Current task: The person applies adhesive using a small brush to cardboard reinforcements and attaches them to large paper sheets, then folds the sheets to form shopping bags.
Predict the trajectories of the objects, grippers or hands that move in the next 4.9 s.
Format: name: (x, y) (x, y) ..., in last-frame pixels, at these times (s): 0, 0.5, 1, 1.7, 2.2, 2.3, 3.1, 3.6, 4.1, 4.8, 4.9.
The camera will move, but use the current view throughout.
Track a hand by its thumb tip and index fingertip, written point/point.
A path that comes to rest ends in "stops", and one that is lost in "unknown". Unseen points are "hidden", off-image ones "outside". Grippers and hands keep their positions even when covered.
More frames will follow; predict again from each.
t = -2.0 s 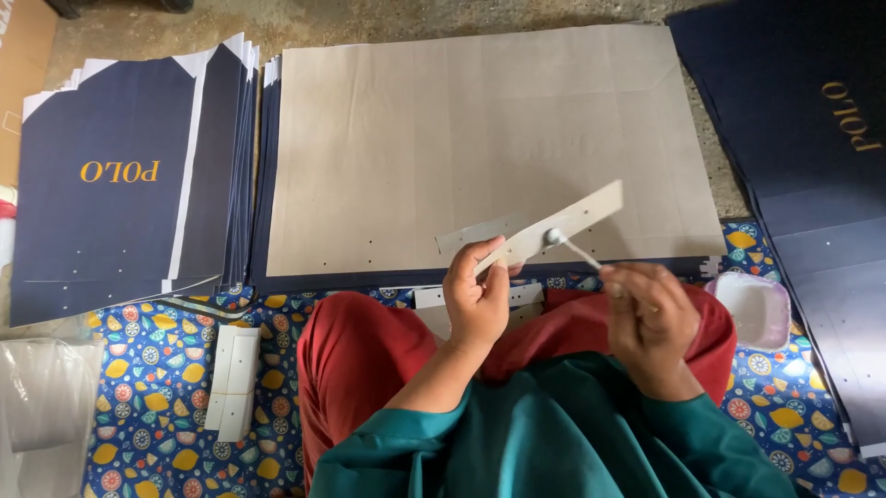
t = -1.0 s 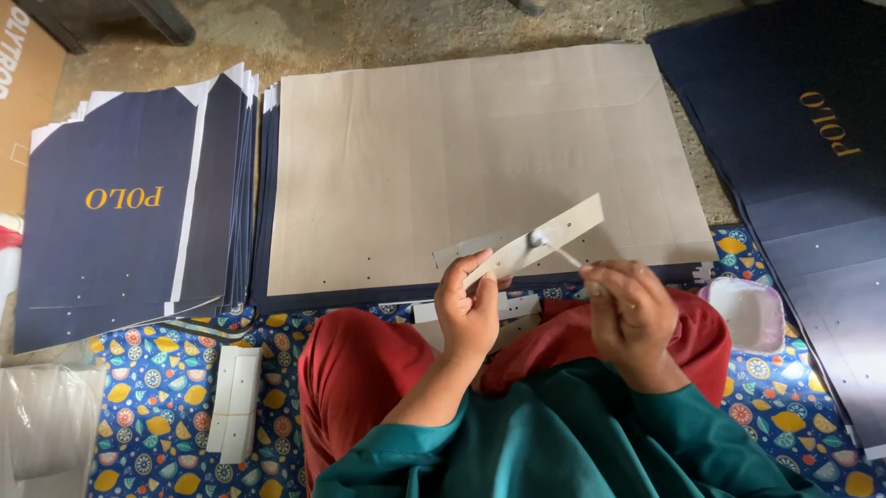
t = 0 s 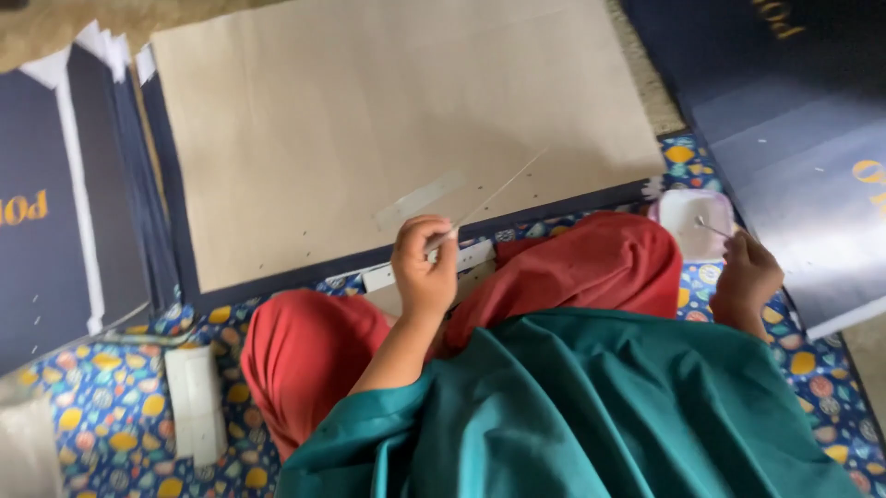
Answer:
white cardboard reinforcement strip: (491, 195) (503, 186) (517, 199) (528, 182) (520, 196) stops
left hand: (449, 234)/(448, 228) (464, 242)/(461, 256) (479, 249)/(474, 260) (446, 203)/(448, 196) (482, 231)/(479, 211) stops
right hand: (737, 238)/(724, 256) (756, 259)/(800, 243) (596, 157)/(577, 149) (576, 161)/(577, 157) (561, 179)/(564, 174) (558, 181)/(562, 175) (555, 190)/(563, 182) stops

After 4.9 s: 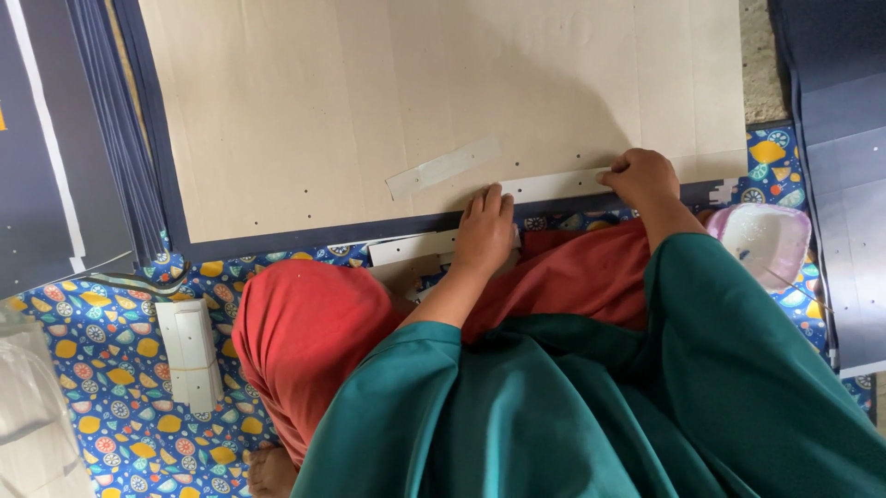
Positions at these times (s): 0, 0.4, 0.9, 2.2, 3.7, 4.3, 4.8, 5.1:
white cardboard reinforcement strip: (558, 184) (557, 184) (557, 184) (557, 185) (561, 179) (613, 164) (622, 159) (622, 159)
white cardboard reinforcement strip: (443, 167) (443, 167) (443, 167) (443, 167) (443, 167) (497, 161) (459, 127) (360, 169)
large paper bag sheet with beige back: (447, 87) (447, 87) (447, 87) (447, 87) (450, 74) (487, 65) (466, 74) (466, 74)
left hand: (512, 224)/(509, 198) (512, 224)/(508, 199) (511, 226)/(509, 198) (512, 212)/(525, 186) (447, 217)/(431, 199) (469, 208)/(455, 190) (464, 189)/(456, 177) (421, 223)/(421, 195)
right hand: (600, 180)/(614, 172) (601, 180)/(615, 173) (601, 180)/(616, 173) (584, 204)/(583, 198) (612, 172)/(614, 156) (638, 153)/(653, 131) (575, 143)/(576, 128) (406, 231)/(407, 194)

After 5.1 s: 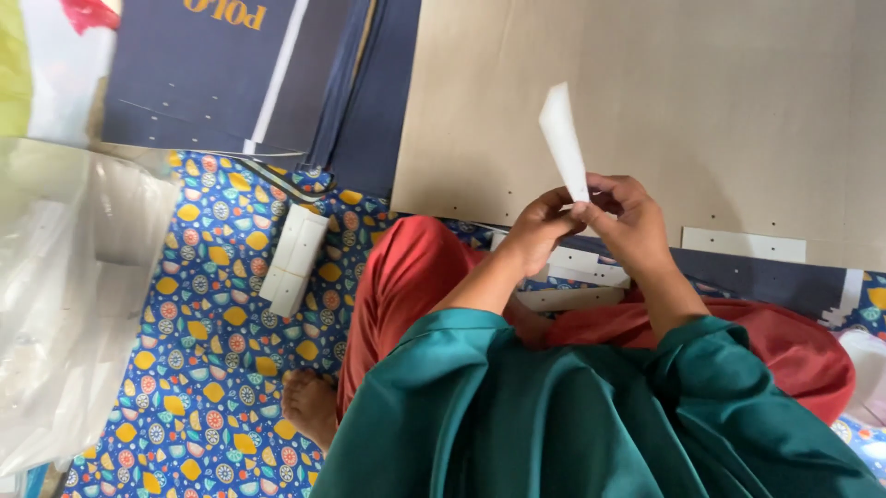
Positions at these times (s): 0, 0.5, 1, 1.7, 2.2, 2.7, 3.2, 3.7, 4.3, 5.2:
white cardboard reinforcement strip: (565, 144) (451, 159) (480, 202) (483, 210) stops
left hand: (588, 208)/(586, 191) (489, 221)/(490, 187) (443, 186)/(431, 167) (446, 200)/(434, 183) stops
right hand: (578, 207)/(591, 178) (481, 218)/(500, 189) (512, 222)/(520, 201) (513, 223)/(521, 203) (517, 225)/(521, 205) (530, 228)/(528, 214) stops

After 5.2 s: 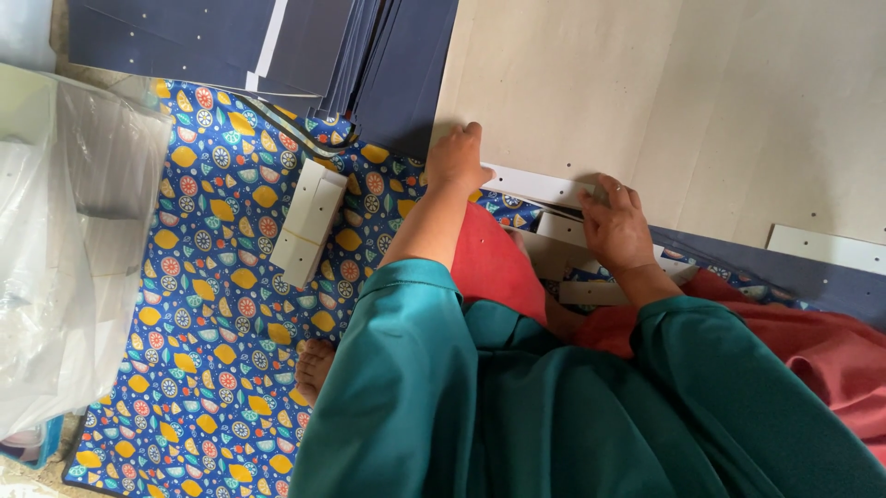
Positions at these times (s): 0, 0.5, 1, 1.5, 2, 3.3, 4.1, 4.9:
white cardboard reinforcement strip: (534, 185) (537, 185) (529, 157) stops
large paper bag sheet with beige back: (709, 105) (709, 105) (705, 75) (711, 66) stops
left hand: (488, 169)/(475, 142) (489, 170)/(475, 143) (476, 152)/(470, 132) (503, 181)/(490, 149) (506, 195)/(486, 151) (481, 189)/(487, 153) (486, 183)/(502, 148) (492, 179)/(505, 147)
right hand: (586, 210)/(578, 195) (581, 211)/(590, 181) (565, 184)/(569, 146) (560, 191)/(559, 162) (578, 189)/(581, 158) (582, 189)/(578, 167) (579, 190)/(577, 171) (539, 185)/(535, 169)

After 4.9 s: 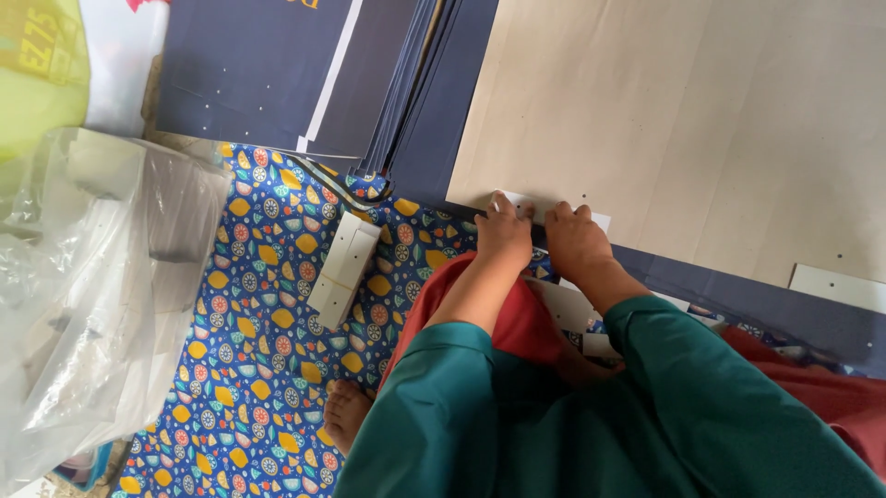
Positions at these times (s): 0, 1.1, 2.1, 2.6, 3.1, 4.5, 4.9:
left hand: (516, 234)/(528, 203) (516, 239)/(528, 208) (516, 228)/(525, 197) (495, 215)/(494, 189) (495, 210)/(489, 190) (517, 218)/(518, 203) (515, 209)/(525, 198)
right hand: (561, 238)/(557, 223) (585, 265)/(586, 231) (589, 255)/(589, 229) (594, 258)/(589, 233) (595, 256)/(588, 231) (578, 237)/(580, 215) (581, 253)/(583, 220)

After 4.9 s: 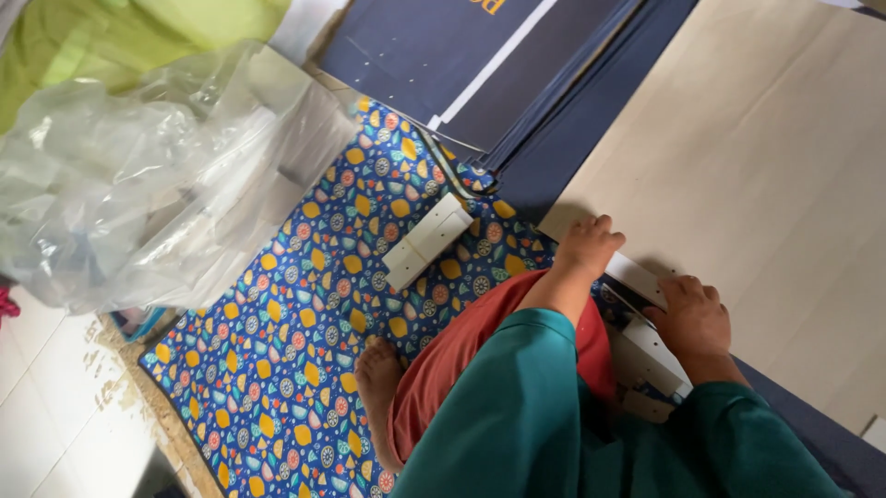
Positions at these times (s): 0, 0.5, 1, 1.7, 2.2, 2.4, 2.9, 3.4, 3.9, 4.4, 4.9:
white cardboard reinforcement strip: (634, 277) (637, 268) (628, 260) (634, 265) (632, 265) (632, 264) (637, 257) (629, 252) (632, 257) (621, 257) (623, 259)
large paper bag sheet with beige back: (778, 196) (778, 196) (778, 196) (778, 196) (882, 225) (875, 223) (863, 221) (848, 227) (842, 234) stops
left hand: (600, 249)/(612, 243) (613, 264)/(613, 270) (609, 273)/(619, 255) (610, 299)/(632, 261) (567, 210)/(539, 209) (571, 214)/(533, 209) (579, 202)/(575, 199) (608, 223)/(603, 219) (600, 227)/(603, 226) (588, 230)/(576, 225) (575, 228)/(533, 211)
right hand: (650, 312)/(663, 283) (641, 303)/(660, 276) (648, 315)/(659, 284) (648, 331)/(662, 296) (663, 314)/(676, 293) (638, 298)/(649, 275) (627, 275)/(632, 250) (631, 266)/(629, 249) (630, 283)/(632, 263) (630, 303)/(637, 277) (624, 306)/(632, 279)

